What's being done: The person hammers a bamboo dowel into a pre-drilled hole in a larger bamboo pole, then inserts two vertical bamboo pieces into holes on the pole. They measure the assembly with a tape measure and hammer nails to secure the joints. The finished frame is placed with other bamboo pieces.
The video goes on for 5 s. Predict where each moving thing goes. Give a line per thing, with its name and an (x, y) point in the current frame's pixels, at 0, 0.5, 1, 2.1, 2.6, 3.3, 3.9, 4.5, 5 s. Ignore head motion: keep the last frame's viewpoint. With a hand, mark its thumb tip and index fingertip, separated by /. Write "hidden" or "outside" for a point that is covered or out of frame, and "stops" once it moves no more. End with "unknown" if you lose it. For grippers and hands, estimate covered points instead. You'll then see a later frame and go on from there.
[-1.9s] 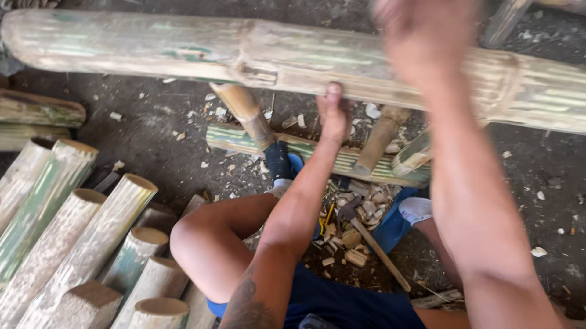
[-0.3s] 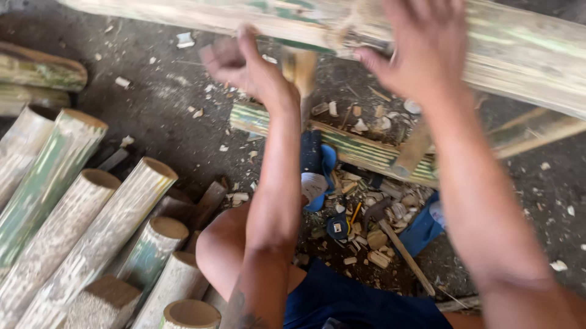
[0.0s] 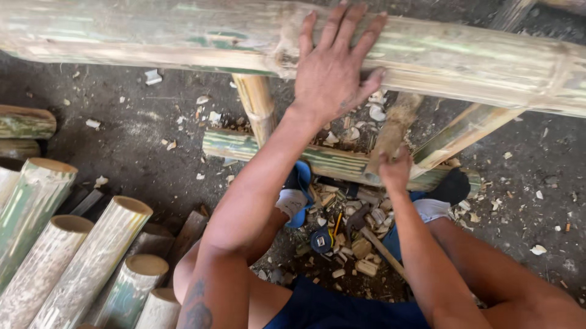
bamboo frame with two crosspieces: (394, 53) (409, 28) (407, 28) (409, 41) (403, 11) (384, 30) (397, 46) (404, 34) (400, 41)
wooden club mallet: (392, 135) (390, 139) (397, 155) (306, 11) outside (585, 52) (289, 12) (204, 22) (553, 40)
left hand: (382, 67)/(379, 14) (336, 59)/outside (318, 47)/outside (347, 27)/outside (433, 50)/outside (395, 63)/outside (369, 49)/outside (401, 52)/outside (340, 57)/(371, 3)
right hand: (385, 148)/(406, 144) (370, 187)/(370, 174) (383, 258)/(413, 217) (294, 56)/outside outside outside outside (207, 43)/outside outside

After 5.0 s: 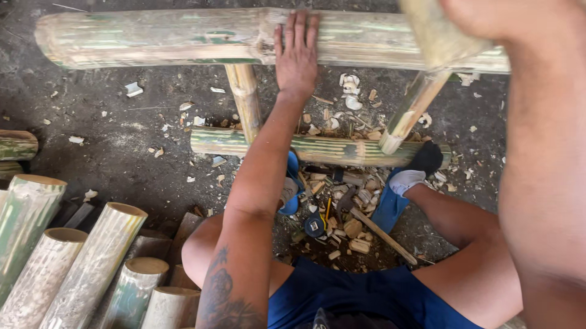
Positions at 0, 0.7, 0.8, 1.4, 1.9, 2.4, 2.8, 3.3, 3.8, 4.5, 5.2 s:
bamboo frame with two crosspieces: (343, 39) (343, 27) (346, 35) (356, 29) (344, 51) (367, 95) (364, 101) (334, 145) (329, 168) (305, 212) (305, 212)
wooden club mallet: (435, 23) (504, 54) (519, 67) (551, 175) (477, 206) stops
black and yellow tape measure: (314, 225) (314, 225) (314, 225) (314, 225) (314, 225) (314, 225) (314, 225) (314, 225) (309, 185) (301, 115) (204, 220)
left hand: (296, 58)/(314, 10) (308, 63)/(303, 2) (324, 70)/(312, 7) (380, 55)/outside (400, 60)/(364, 20) (242, 99)/(238, 85) (239, 126)/(246, 111) (251, 135)/(258, 146) (276, 156)/(269, 156) (309, 125)/(299, 106) (196, 186)/(194, 192)
right hand: outside (480, 63)/(511, 15) (500, 69)/(537, 18) (508, 204)/(541, 201) (466, 130)/(465, 119) (485, 124)/(447, 102) (469, 131)/(435, 99) (408, 168)/(390, 164) (333, 246)/(332, 228) (305, 105)/(307, 103) (236, 80)/(241, 83)

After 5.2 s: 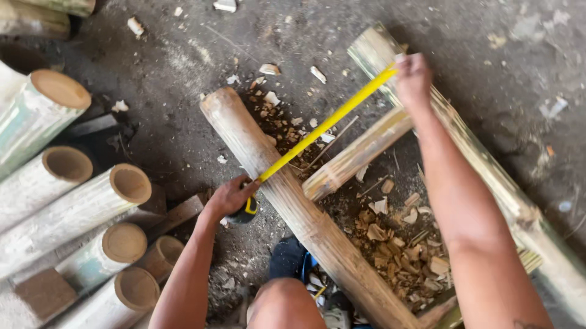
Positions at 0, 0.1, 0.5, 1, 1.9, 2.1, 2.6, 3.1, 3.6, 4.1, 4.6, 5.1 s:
black and yellow tape measure: (243, 208) (229, 203) (233, 198) (262, 197) outside outside outside outside outside (401, 309) (423, 321) (423, 321)
clear plastic tub of nails: outside outside outside outside outside outside outside outside outside outside outside (575, 317)
left hand: (257, 178)/(251, 173) (248, 182)/(242, 177) (247, 177)/(244, 177) (286, 174)/(281, 162) (504, 168)/(500, 161) (504, 190)/(497, 184) (530, 205)/(514, 193) outside outside (403, 319)/(417, 309) outside (501, 318)/(510, 322)
right hand: (399, 57)/(402, 64) (420, 47)/(424, 53) (434, 64)/(437, 69) (460, 50)/(451, 48) outside outside outside outside outside outside outside outside

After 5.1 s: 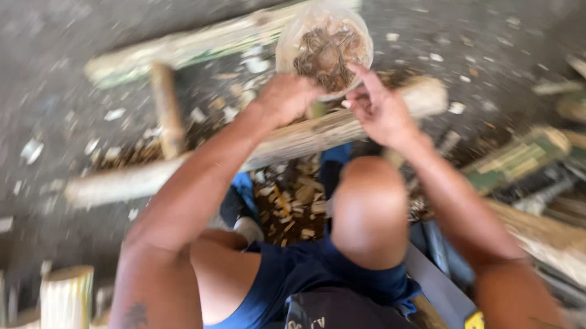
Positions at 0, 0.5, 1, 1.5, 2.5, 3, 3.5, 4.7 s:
clear plastic tub of nails: (325, 50) (132, 184) (157, 227) (175, 224) stops
claw hammer with wooden handle: hidden (298, 184) (288, 181) (197, 186) (193, 169) (168, 147) (167, 157) (162, 158)
left hand: (307, 103)/(318, 98) (149, 218)/(164, 203) (171, 258)/(177, 246) (178, 234)/(175, 228) (135, 185)/(137, 181) (154, 160)/(154, 156) (156, 160)/(155, 156) (165, 164)/(154, 154)
right hand: (352, 105)/(352, 77) (294, 191)/(295, 181) (281, 192)/(287, 176) (184, 192)/(188, 186) (182, 171)/(191, 175) (174, 154)/(169, 144) (175, 165)/(174, 157) (172, 165)/(171, 160)

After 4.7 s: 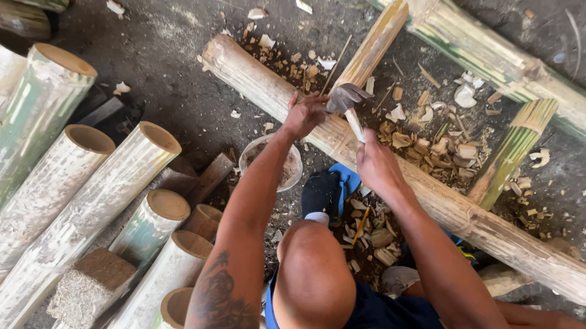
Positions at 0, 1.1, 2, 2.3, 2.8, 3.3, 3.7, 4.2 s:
claw hammer with wooden handle: (359, 133) (352, 130) (360, 128) (369, 118) (355, 138) (347, 139) (365, 121) (431, 59)
left hand: (329, 121)/(330, 102) (322, 146)/(321, 101) (322, 147)/(316, 88) (323, 149)/(312, 88) (309, 126)/(309, 125) (276, 151)/(280, 141) (282, 145)/(288, 149) (396, 3)/(397, 2)
right hand: (361, 149)/(361, 141) (352, 145)/(354, 142) (358, 138)/(362, 139) (367, 136)/(368, 133) (352, 145)/(359, 142) (345, 147)/(351, 144) (361, 131)/(360, 128) (429, 60)/(426, 61)

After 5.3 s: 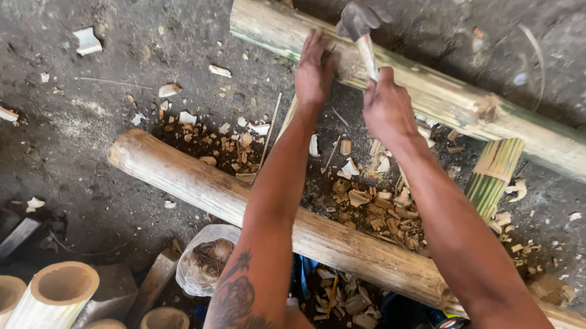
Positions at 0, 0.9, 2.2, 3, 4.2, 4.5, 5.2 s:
claw hammer with wooden handle: (372, 69) (382, 80) (310, 211) (302, 239) outside outside outside
left hand: (336, 48)/(333, 32) (321, 100)/(307, 55) (236, 210)/(236, 204) (233, 232)/(235, 227) (505, 284)/(505, 278) (505, 287)/(504, 279) (452, 293)/(475, 254)
right hand: (373, 89)/(376, 88) (375, 80)/(383, 63) (305, 220)/(314, 215) (296, 246)/(304, 240) outside outside outside

